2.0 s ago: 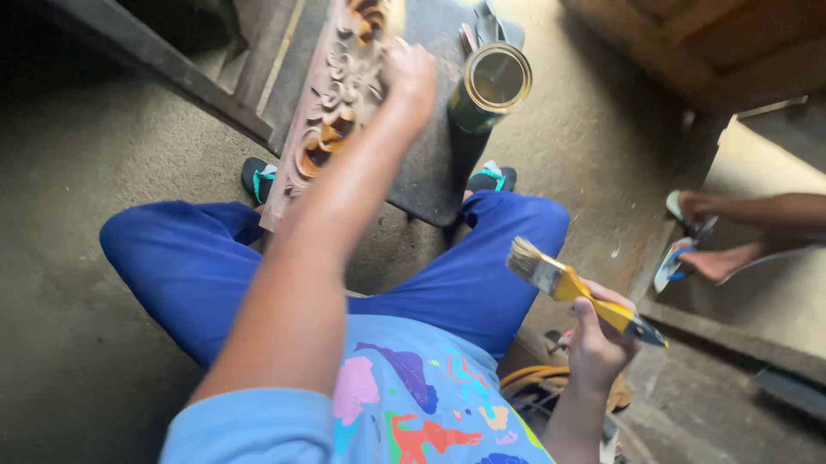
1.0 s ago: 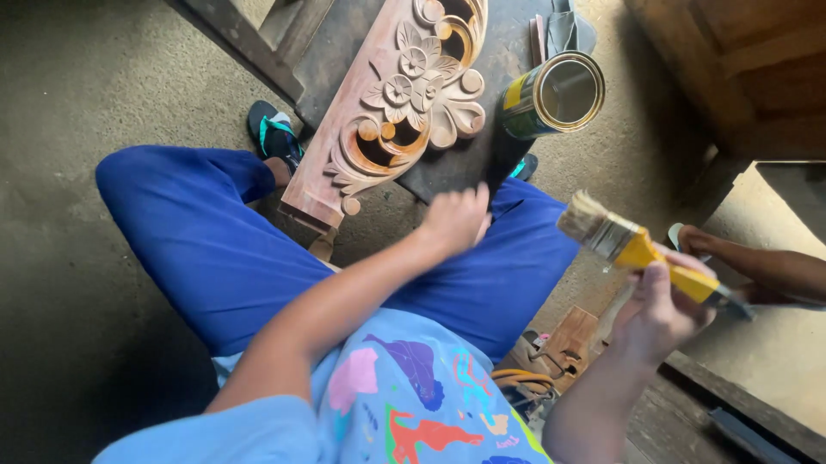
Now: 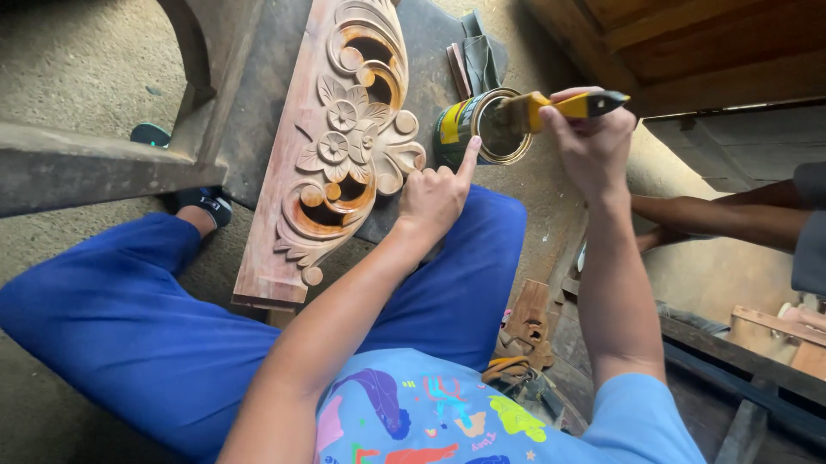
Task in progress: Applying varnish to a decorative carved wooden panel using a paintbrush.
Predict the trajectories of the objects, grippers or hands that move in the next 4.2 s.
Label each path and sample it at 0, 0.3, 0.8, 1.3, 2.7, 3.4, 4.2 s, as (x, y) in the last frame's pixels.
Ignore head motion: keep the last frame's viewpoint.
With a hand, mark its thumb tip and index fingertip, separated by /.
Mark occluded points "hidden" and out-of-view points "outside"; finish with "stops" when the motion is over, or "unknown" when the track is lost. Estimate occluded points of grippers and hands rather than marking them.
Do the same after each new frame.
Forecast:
yellow-handled paintbrush: (549, 110) (575, 120) (569, 149) (431, 226) (288, 272) (287, 242) (273, 297)
left hand: (447, 179)/(476, 140) (452, 183)/(477, 142) (457, 181)/(474, 140) (232, 242)/(218, 222) outside outside/(6, 335) outside
right hand: (547, 108)/(555, 102) (570, 110)/(578, 108) (566, 154)/(568, 154) (429, 222)/(437, 214) (272, 281)/(276, 265) (286, 249)/(279, 237) (274, 307)/(267, 304)

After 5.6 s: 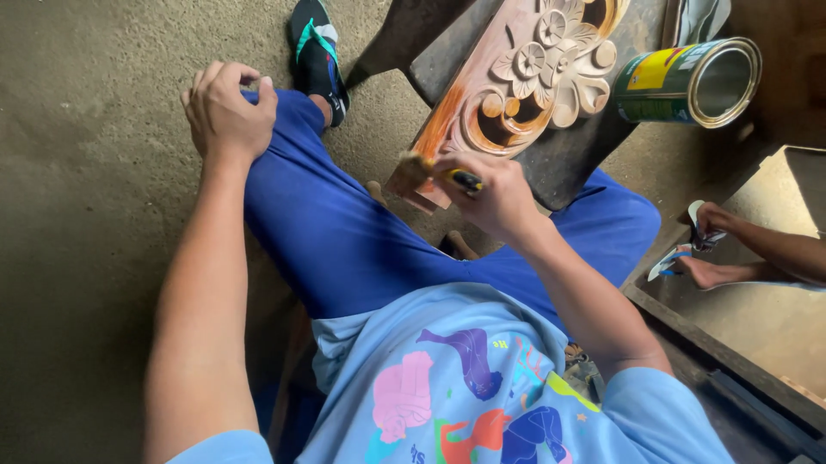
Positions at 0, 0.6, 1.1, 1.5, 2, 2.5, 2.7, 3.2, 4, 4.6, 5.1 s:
yellow-handled paintbrush: (445, 174) (443, 202) (448, 201) (444, 220) (453, 231) (441, 234) (464, 235) (483, 232) (518, 208) (477, 222) (467, 149)
left hand: (265, 82)/(258, 82) (261, 82)/(254, 88) (262, 83)/(254, 89) (261, 82)/(255, 90) (248, 102)/(246, 108) (259, 90)/(255, 101) (260, 90)/(257, 99) (265, 84)/(256, 101) (264, 80)/(256, 93) (267, 81)/(258, 94) (262, 76)/(255, 94)
right hand: (436, 180)/(438, 169) (426, 208)/(452, 204) (435, 209)/(453, 196) (429, 226)/(441, 219) (463, 247)/(448, 229) (448, 251)/(435, 233) (468, 249)/(459, 236) (476, 242)/(478, 233) (512, 210)/(517, 205) (468, 231)/(470, 221) (455, 156)/(471, 161)

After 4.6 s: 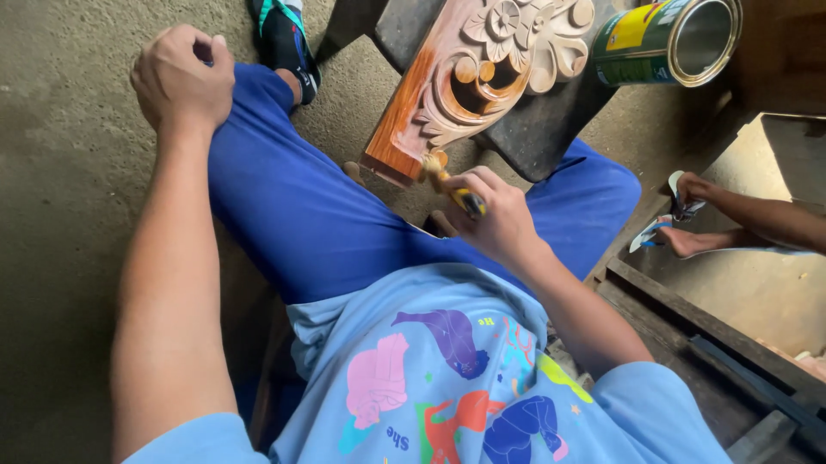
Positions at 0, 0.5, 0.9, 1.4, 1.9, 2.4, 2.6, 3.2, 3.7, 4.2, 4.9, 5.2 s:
yellow-handled paintbrush: (454, 188) (441, 108) (510, 127) (502, 164) (536, 154) (551, 155) (525, 165) (518, 164) (567, 126) (578, 120) (557, 125) (539, 120)
left hand: (217, 40)/(209, 55) (211, 34)/(205, 55) (212, 32)/(210, 51) (213, 31)/(211, 48) (210, 32)/(202, 47) (203, 31)/(196, 43) (207, 29)/(200, 42) (206, 33)/(200, 47) (208, 31)/(202, 46) stops
right hand: (446, 198)/(447, 187) (428, 116)/(445, 121) (496, 127)/(505, 123) (500, 173)/(497, 165) (530, 160)/(536, 148) (542, 157)/(552, 158) (516, 167)/(530, 167) (511, 170)/(524, 163) (566, 126)/(575, 128) (575, 118)/(581, 116) (547, 122)/(553, 126) (534, 112)/(551, 129)

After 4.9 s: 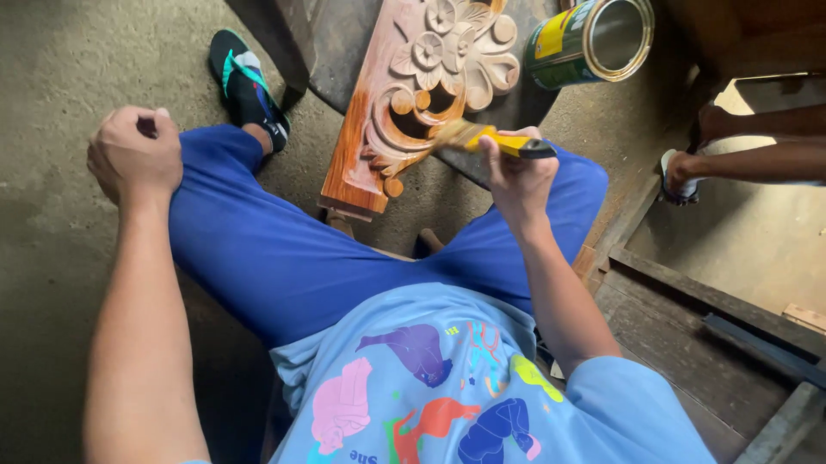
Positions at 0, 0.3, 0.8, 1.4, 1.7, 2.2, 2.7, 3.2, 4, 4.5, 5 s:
yellow-handled paintbrush: (492, 140) (475, 138) (461, 168) (495, 154) (525, 134) (478, 153) (472, 137) (464, 157) (705, 19) (723, 3) (730, 22)
left hand: (159, 111)/(160, 124) (159, 109)/(162, 120) (159, 110)/(163, 122) (154, 108)/(154, 120) (154, 110)/(152, 120) (154, 105)/(155, 116) (157, 105)/(157, 113) (160, 103)/(159, 114) (554, 135)/(571, 77) (552, 91)/(583, 50) (555, 92)/(582, 49)
right hand: (481, 139)/(489, 141) (467, 132)/(488, 145) (460, 176)/(470, 170) (491, 164)/(497, 161) (521, 142)/(534, 136) (472, 162)/(480, 154) (469, 138)/(480, 134) (456, 162)/(471, 157) (698, 18)/(708, 6) outside (727, 9)/(743, 14)

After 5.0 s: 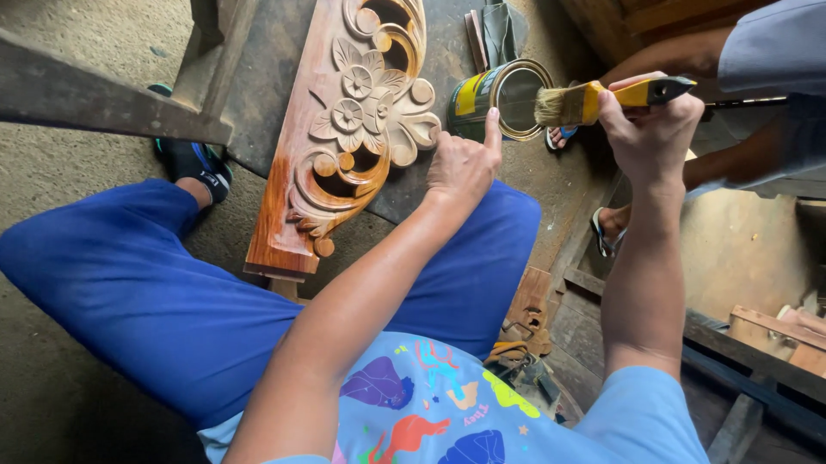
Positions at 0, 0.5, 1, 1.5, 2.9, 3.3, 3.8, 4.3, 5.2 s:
yellow-handled paintbrush: (607, 99) (628, 135) (385, 214) (316, 240) (278, 144) (261, 194) (270, 165) (240, 208) (322, 245)
left hand: (474, 152)/(494, 114) (482, 147)/(494, 112) (135, 225)/(70, 210) (55, 194)/(18, 200) (60, 189)/(37, 200) (58, 190)/(38, 205) stops
right hand: (602, 88)/(616, 93) (624, 138)/(621, 135) (368, 222)/(372, 206) (324, 246)/(313, 240) (259, 161)/(306, 153) (243, 211)/(285, 192) (256, 179)/(273, 172) (232, 220)/(253, 206) (320, 250)/(322, 244)

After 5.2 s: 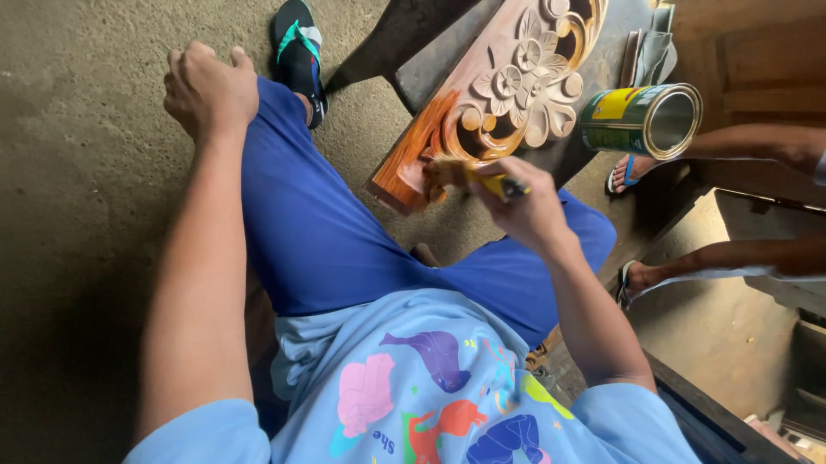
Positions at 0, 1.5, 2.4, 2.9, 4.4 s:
yellow-handled paintbrush: (478, 179) (574, 224) (529, 204) (486, 221) (436, 207)
left hand: (233, 50)/(211, 55) (390, 148)/(396, 169) (321, 46)/(275, 37) (305, 47)/(265, 52) (275, 52)/(255, 53)
right hand: (473, 184)/(478, 178) (574, 224)/(583, 218) (521, 197)/(537, 209) (474, 225)/(490, 224) (427, 215)/(423, 207)

